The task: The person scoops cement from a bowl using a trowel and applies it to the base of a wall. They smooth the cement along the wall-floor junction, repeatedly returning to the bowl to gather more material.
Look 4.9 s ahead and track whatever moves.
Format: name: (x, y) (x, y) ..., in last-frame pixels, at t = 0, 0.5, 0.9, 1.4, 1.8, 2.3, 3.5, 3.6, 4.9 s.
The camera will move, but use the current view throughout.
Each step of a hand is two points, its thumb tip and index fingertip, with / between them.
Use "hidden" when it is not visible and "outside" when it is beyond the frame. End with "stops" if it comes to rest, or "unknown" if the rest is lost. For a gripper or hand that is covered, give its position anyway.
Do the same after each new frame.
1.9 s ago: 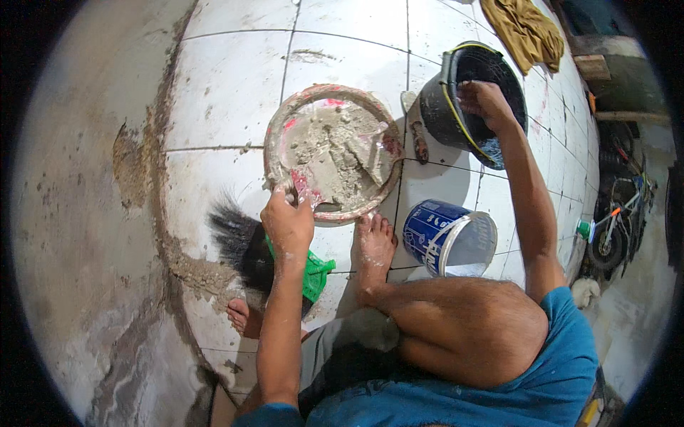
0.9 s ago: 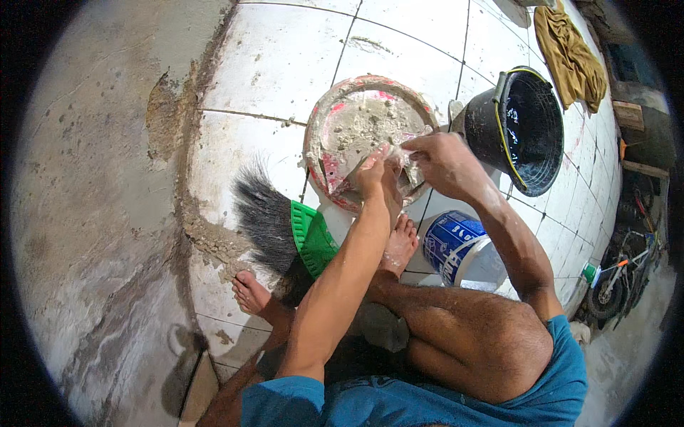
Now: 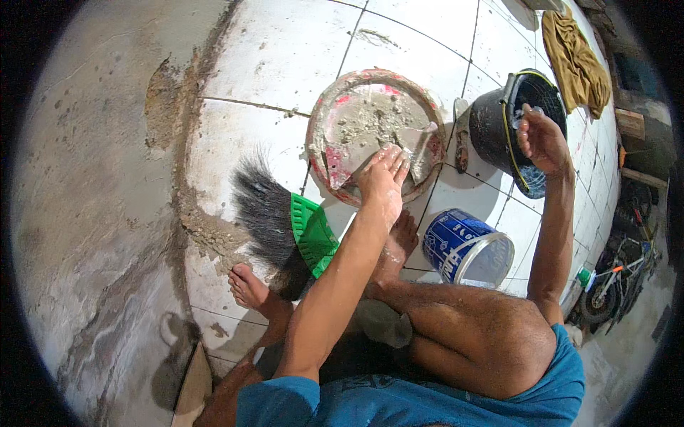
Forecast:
cement-covered putty knife with handle: (420, 147) (420, 147) (422, 158) (421, 152) (424, 128) (375, 149) (394, 140) (388, 141) (390, 110)
left hand: (390, 156)/(388, 145) (387, 148)/(386, 144) (344, 169)/(320, 157) (352, 170)/(336, 172) (353, 169)/(339, 173) (352, 172)/(340, 174) (358, 173)/(344, 165) (358, 171)/(344, 164) (351, 169)/(342, 164)
right hand: (530, 109)/(526, 126) (429, 149)/(419, 138) (440, 155)/(441, 129) (435, 157)/(440, 145) (433, 140)/(430, 125) (391, 171)/(387, 153) (408, 152)/(409, 142) (403, 159)/(404, 148) (402, 119)/(401, 114)

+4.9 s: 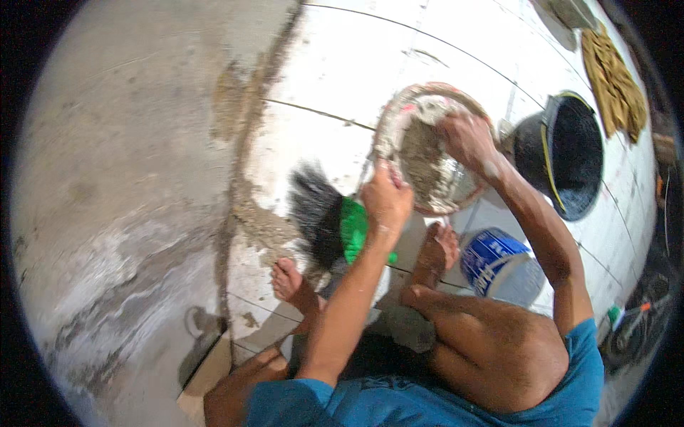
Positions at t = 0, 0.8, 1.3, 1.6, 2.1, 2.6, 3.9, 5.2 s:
red rectangular plastic scraper: (397, 171) (403, 166) (402, 166) (400, 166) (397, 170) (387, 172) (386, 158) (385, 179)
cement-covered putty knife with handle: (438, 128) (440, 160) (430, 173) (429, 173) (435, 166) (437, 126) (481, 155) (432, 172)
left hand: (400, 181)/(391, 175) (407, 180)/(397, 173) (407, 181)/(396, 173) (403, 179)/(394, 174) (404, 181)/(393, 175) (400, 182)/(386, 175) (394, 170)/(384, 161) (388, 183)/(377, 172)
right hand: (449, 137)/(448, 133) (452, 174)/(451, 167) (448, 179)/(448, 172) (444, 182)/(444, 171) (454, 172)/(449, 163) (456, 139)/(453, 132) (484, 160)/(482, 156) (431, 177)/(428, 178)

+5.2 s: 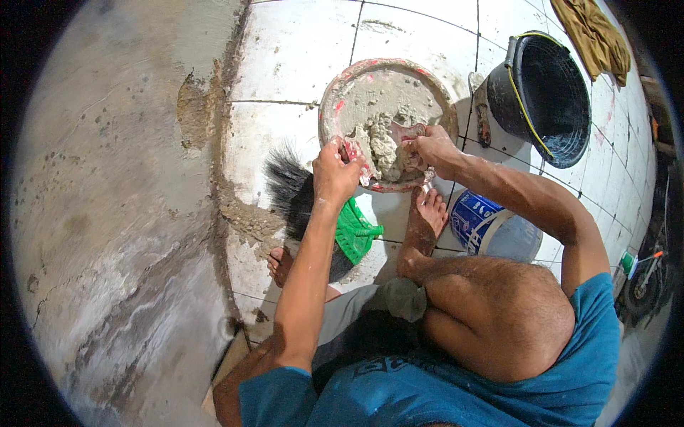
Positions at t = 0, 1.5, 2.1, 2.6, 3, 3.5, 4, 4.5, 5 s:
red rectangular plastic scraper: (358, 154) (385, 120) (377, 124) (369, 122) (373, 120) (382, 137) (397, 134) (391, 144) (385, 135)
cement-covered putty knife with handle: (407, 139) (406, 117) (425, 89) (414, 109) (415, 109) (411, 103) (416, 117) (407, 134) (447, 117)
left hand: (362, 157)/(350, 148) (392, 136)/(380, 133) (383, 144)/(369, 139) (372, 138)/(363, 137) (375, 140)/(365, 136) (393, 149)/(377, 142) (389, 153)/(380, 148) (387, 153)/(377, 145) (362, 158)/(367, 151)
right hand: (407, 144)/(405, 145) (414, 131)/(410, 122) (430, 108)/(427, 93) (431, 127)/(423, 108) (434, 116)/(426, 108) (433, 107)/(421, 105) (431, 129)/(419, 132) (422, 147)/(411, 148) (470, 136)/(462, 122)

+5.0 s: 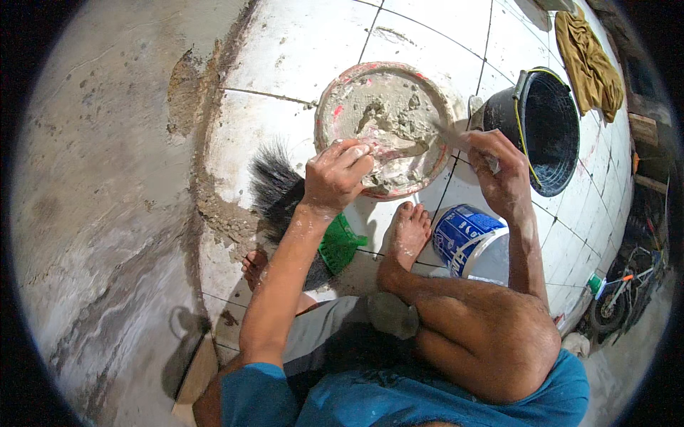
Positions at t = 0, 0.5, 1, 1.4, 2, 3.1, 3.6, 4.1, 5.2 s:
red rectangular plastic scraper: (387, 146) (387, 166) (353, 137) (356, 144) (355, 142) (365, 132) (356, 147) (347, 142) (347, 142)
cement-covered putty knife with handle: (453, 138) (408, 127) (393, 130) (394, 142) (392, 137) (391, 141) (423, 97) (405, 92) (187, 102)
left hand: (360, 166)/(366, 160) (360, 177)/(356, 174) (351, 154)/(336, 157) (355, 155)/(340, 156) (357, 153)/(340, 156) (367, 144)/(354, 134) (359, 148)/(346, 147) (285, 206)/(270, 197) (232, 251)/(231, 244)
right hand: (473, 159)/(467, 145) (431, 133)/(422, 127) (415, 147)/(407, 139) (414, 158)/(406, 150) (417, 151)/(408, 145) (398, 124)/(396, 131) (440, 92)/(427, 88) (434, 87)/(415, 80) (199, 125)/(201, 110)

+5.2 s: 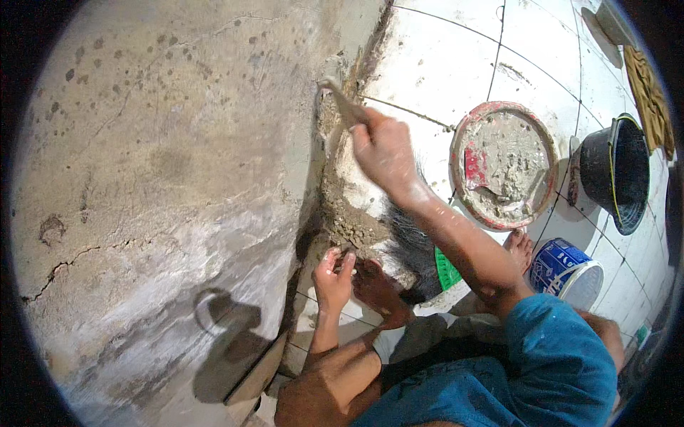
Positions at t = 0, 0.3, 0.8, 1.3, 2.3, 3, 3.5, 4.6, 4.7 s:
cement-covered putty knife with handle: (342, 102) (348, 82) (380, 114) (360, 100) (326, 93) (451, 119) (533, 204) (516, 193) (516, 191)
left hand: (350, 256)/(348, 250) (352, 262)/(349, 254) (354, 259)/(351, 254) (349, 261)/(347, 255) (354, 262)/(351, 258) (359, 259)/(354, 250) (431, 220)/(425, 193) (450, 192)/(435, 169) (452, 190)/(437, 165)
right hand: (355, 127)/(353, 114) (366, 68)/(360, 70) (390, 111)/(393, 116) (370, 98)/(365, 99) (343, 127)/(332, 93) (461, 120)/(455, 117) (545, 197)/(543, 204) (525, 185)/(519, 186) (526, 184)/(520, 184)

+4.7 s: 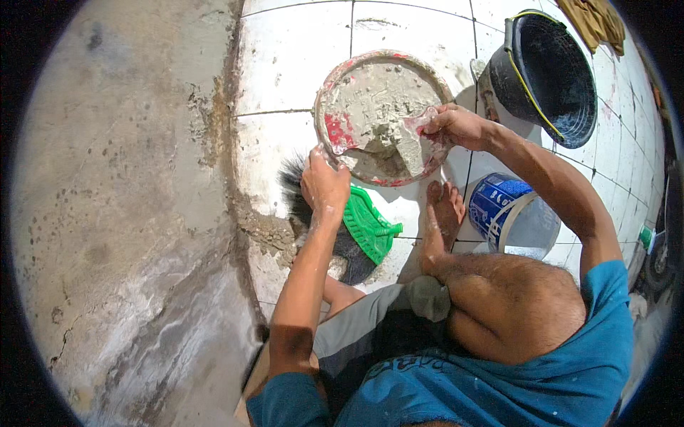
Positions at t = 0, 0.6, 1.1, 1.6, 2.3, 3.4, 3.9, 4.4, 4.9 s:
red rectangular plastic scraper: (345, 130) (351, 129) (351, 117) (343, 139) (262, 248) (258, 249) (260, 248) (264, 254) (261, 256)
cement-covered putty knife with handle: (418, 139) (429, 122) (429, 106) (441, 98) (214, 110) (222, 130) (215, 121) (197, 167) (226, 127)
left hand: (344, 164)/(322, 146) (353, 149)/(334, 116) (357, 122)/(346, 109) (341, 139)/(334, 129) (267, 259)/(258, 250) (262, 262)/(254, 255) (262, 266)/(254, 258) stops
right hand: (427, 128)/(421, 130) (439, 113)/(432, 114) (449, 98)/(439, 99) (461, 95)/(446, 85) (223, 138)/(222, 120) (227, 147)/(218, 123) (237, 135)/(210, 121) (231, 174)/(198, 166) (237, 144)/(232, 132)

